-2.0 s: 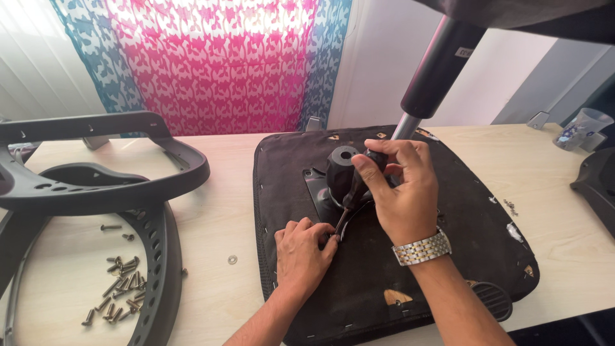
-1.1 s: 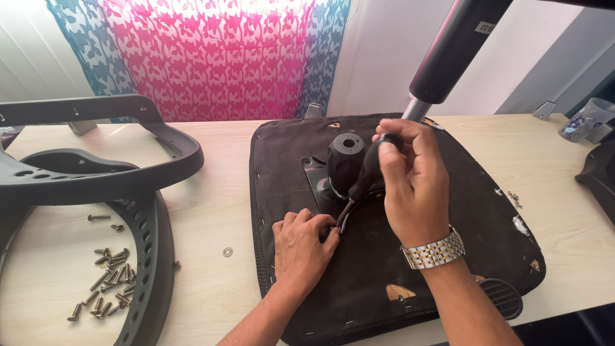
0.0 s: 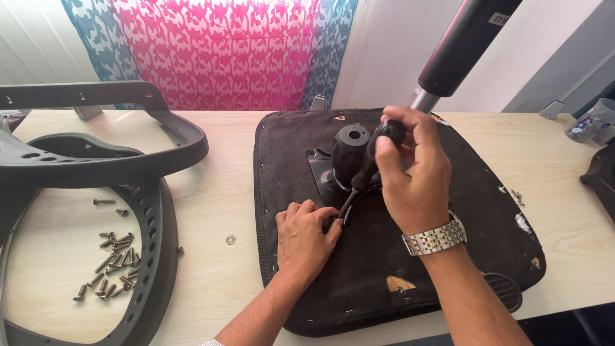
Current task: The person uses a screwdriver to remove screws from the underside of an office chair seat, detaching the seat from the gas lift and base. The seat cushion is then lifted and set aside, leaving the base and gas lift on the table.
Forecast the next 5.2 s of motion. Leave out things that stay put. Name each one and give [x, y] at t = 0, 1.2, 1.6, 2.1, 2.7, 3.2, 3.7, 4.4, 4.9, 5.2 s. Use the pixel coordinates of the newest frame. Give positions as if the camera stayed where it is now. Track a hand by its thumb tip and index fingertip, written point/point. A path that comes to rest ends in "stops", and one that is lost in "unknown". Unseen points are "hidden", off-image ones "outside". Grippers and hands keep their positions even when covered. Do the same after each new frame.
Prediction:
right hand: [382, 135]/[386, 113] [368, 133]/[370, 120] [362, 131]/[368, 120] [356, 134]/[369, 118] [377, 131]/[376, 117] [360, 127]/[368, 116] [372, 137]/[371, 117] [355, 134]/[362, 119] [356, 131]/[362, 119] [354, 131]/[367, 115]

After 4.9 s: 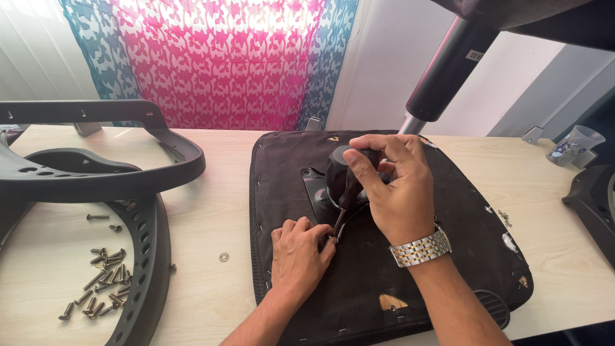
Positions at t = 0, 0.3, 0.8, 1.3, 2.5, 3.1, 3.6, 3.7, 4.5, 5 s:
right hand: [349, 152]/[355, 142] [348, 153]/[359, 138] [367, 150]/[368, 130] [362, 152]/[364, 138] [361, 151]/[369, 132] [364, 151]/[367, 136] [365, 151]/[370, 137] [375, 148]/[367, 134] [380, 143]/[374, 129] [368, 153]/[374, 138]

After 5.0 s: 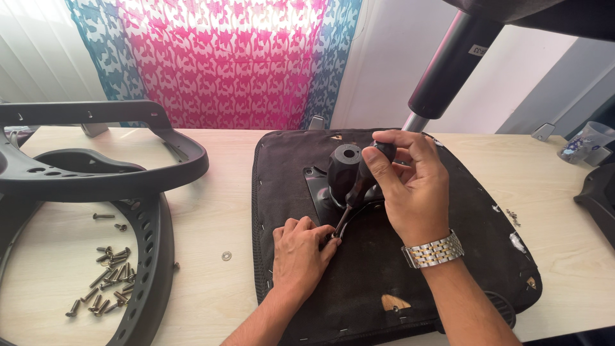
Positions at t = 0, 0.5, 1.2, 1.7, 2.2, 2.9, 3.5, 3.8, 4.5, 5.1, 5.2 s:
right hand: [371, 152]/[376, 137] [376, 156]/[384, 135] [373, 153]/[379, 132] [370, 155]/[373, 139] [361, 154]/[368, 138] [367, 159]/[372, 140] [361, 160]/[368, 144] [366, 158]/[366, 144] [377, 157]/[368, 146] [366, 161]/[368, 140] [372, 161]/[362, 143]

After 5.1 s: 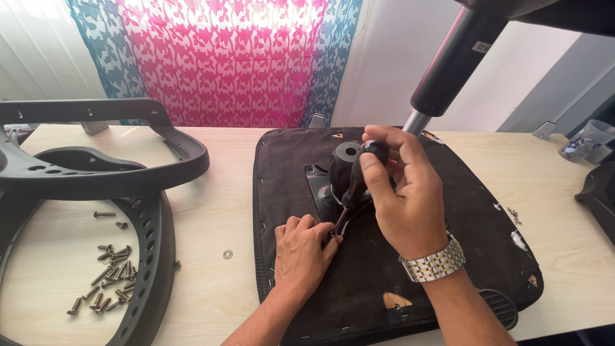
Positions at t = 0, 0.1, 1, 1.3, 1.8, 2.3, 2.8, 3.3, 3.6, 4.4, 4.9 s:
black-handled screwdriver: [354, 191] [354, 192] [347, 192] [346, 192] [349, 191] [373, 175] [383, 245] [349, 276] [333, 270] [326, 250] [334, 259]
small metal screw: [332, 234] [332, 234] [334, 232] [334, 232] [335, 230] [323, 224] [299, 240] [294, 234] [291, 234] [161, 270] [105, 292]
left hand: [340, 239]/[331, 230] [340, 239]/[330, 230] [340, 238]/[332, 230] [339, 238]/[332, 230] [344, 233]/[334, 231] [337, 219]/[334, 221] [303, 240]/[304, 234] [294, 235]/[294, 231] [295, 241]/[293, 230] [162, 281]/[156, 271] [101, 293]/[98, 288]
right hand: [369, 159]/[371, 137] [374, 159]/[364, 141] [345, 154]/[347, 136] [341, 159]/[350, 138] [347, 161]/[358, 135] [402, 145]/[409, 121] [448, 222]/[443, 217] [360, 302]/[373, 272] [338, 296]/[348, 269] [315, 288]/[326, 266] [279, 282]/[290, 258]

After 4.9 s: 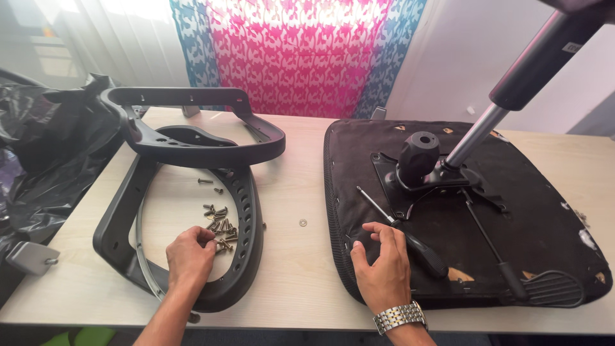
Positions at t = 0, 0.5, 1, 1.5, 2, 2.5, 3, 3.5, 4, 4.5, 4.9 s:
chair base with gas lift and mounting plate: [505, 101] [505, 101] [505, 101] [507, 101] [516, 103] [525, 99] [586, 106] [594, 114] [593, 102] [604, 99] outside
left hand: [213, 240]/[210, 237] [252, 206]/[250, 204] [368, 182]/[358, 174] [433, 168]/[399, 147] [449, 168]/[413, 146] [457, 159]/[428, 135] [518, 164]/[474, 117] outside/[589, 128] [605, 106]/[581, 119] [610, 99]/[587, 113] outside/[611, 104]
right hand: [357, 245]/[367, 227] [382, 240]/[392, 229] [498, 240]/[506, 236] [493, 238]/[497, 249] [499, 230]/[507, 254] [499, 223]/[507, 244] [551, 234]/[565, 266] [578, 238]/[584, 261] [593, 216]/[595, 238] [602, 204]/[611, 227] outside

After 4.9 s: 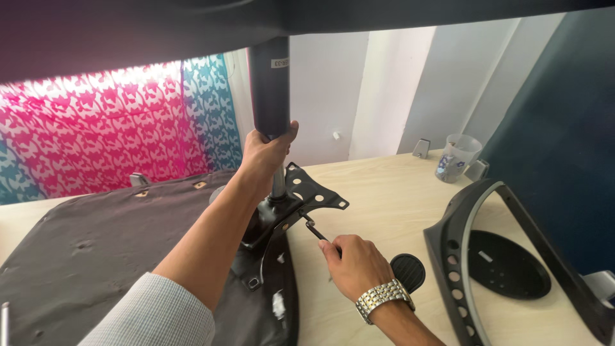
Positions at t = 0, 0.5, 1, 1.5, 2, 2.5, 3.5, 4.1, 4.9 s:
chair base with gas lift and mounting plate: [272, 132] [351, 123] [378, 133] [377, 140] [381, 142] [385, 141] stops
black seat cushion: [135, 269] [135, 269] [135, 269] [135, 269] [135, 269] [135, 269] [135, 269] [147, 295] [183, 280]
left hand: [297, 125]/[287, 142] [369, 120]/[358, 133] [394, 132]/[382, 144] [393, 138]/[381, 151] [357, 175]/[352, 168] [292, 230]/[290, 223] [92, 312]/[49, 283] [95, 323]/[73, 294] outside/[69, 316]
right hand: [320, 243]/[339, 268] [380, 230]/[392, 255] [397, 233]/[408, 256] [386, 237]/[393, 259] [386, 239]/[392, 256] [389, 241]/[394, 263] [287, 269]/[328, 251] [295, 285]/[326, 297] [223, 320]/[258, 285]

